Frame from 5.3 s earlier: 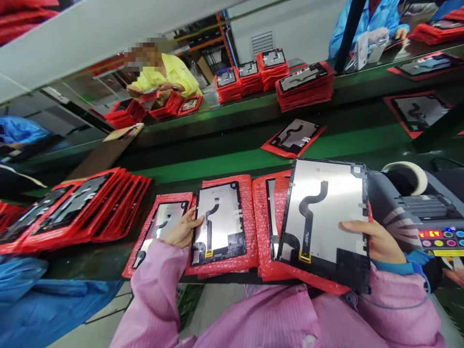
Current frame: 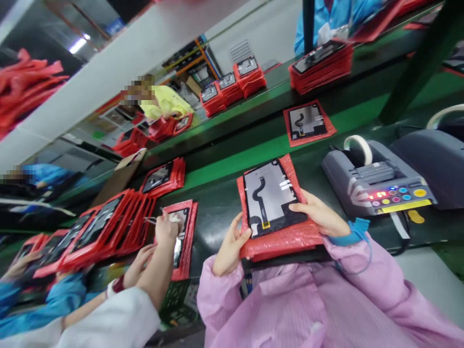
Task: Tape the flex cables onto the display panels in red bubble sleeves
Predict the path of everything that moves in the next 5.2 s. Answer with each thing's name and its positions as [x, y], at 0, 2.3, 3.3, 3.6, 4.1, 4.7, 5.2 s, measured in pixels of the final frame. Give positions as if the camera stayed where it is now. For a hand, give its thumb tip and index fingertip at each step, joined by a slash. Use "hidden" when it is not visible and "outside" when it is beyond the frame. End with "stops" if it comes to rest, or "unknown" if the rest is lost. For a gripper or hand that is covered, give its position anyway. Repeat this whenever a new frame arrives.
display panel in red bubble sleeve: [307, 122] [262, 120] [272, 207] [277, 208] [280, 242] [280, 239] [277, 209]
left hand: [253, 230]/[246, 211] [237, 115]/[247, 123] [249, 208]/[252, 205] unknown
right hand: [288, 206]/[279, 188] [304, 203]/[306, 194] [290, 201]/[290, 193] [289, 201]/[283, 201] [300, 227]/[292, 227] [300, 234]/[297, 217] unknown

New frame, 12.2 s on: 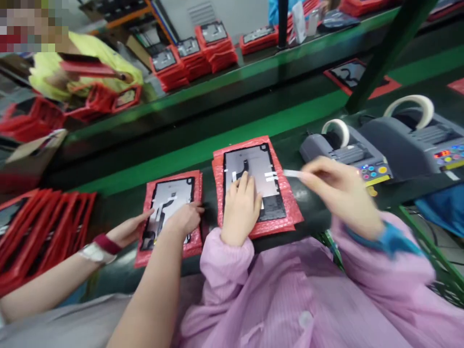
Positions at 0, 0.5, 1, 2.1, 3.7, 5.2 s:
display panel in red bubble sleeve: [255, 186] [255, 186] [255, 186] [255, 186] [256, 191] [158, 153]
white tape strip: [234, 177] [234, 177] [234, 177] [234, 177] [227, 185] hidden
white tape strip: [292, 174] [245, 165] [245, 166] [244, 165] [238, 168] hidden
left hand: [260, 193]/[254, 178] [261, 186]/[251, 172] [261, 187]/[251, 173] [261, 186]/[249, 170] [213, 183]/[217, 185] unknown
right hand: [302, 174]/[302, 181] [251, 163]/[251, 169] [251, 163]/[252, 169] [250, 162]/[250, 169] [263, 175]/[262, 170] [280, 170]/[277, 170]

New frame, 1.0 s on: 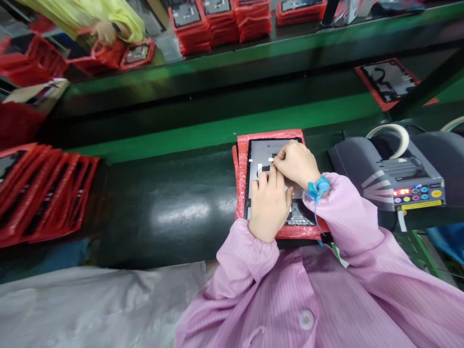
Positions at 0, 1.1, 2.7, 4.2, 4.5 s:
display panel in red bubble sleeve: [279, 182] [279, 182] [270, 186] [168, 126] [168, 126]
white tape strip: [260, 170] [260, 170] [255, 179] hidden hidden
left hand: [292, 187]/[280, 169] [291, 186]/[278, 165] [241, 175]/[242, 177] unknown
right hand: [280, 158]/[279, 164] [279, 156]/[278, 164] [297, 174]/[295, 169] [306, 170]/[302, 170] [312, 164]/[310, 162]

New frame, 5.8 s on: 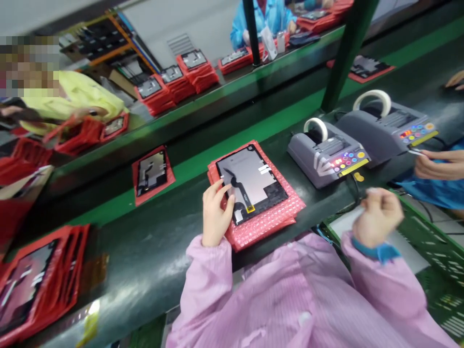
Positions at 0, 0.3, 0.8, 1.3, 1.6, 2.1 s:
white tape strip: [365, 196] [285, 171] [233, 179] [232, 182] stops
left hand: [232, 195]/[232, 186] [233, 187]/[240, 179] [234, 182]/[238, 176] [232, 183]/[221, 168] [232, 182]/[215, 166] [232, 183]/[216, 165]
right hand: [371, 185]/[366, 192] [294, 172]/[294, 170] [217, 158]/[230, 162] [232, 175]/[231, 176] [231, 177]/[228, 177] [221, 179]/[221, 175]

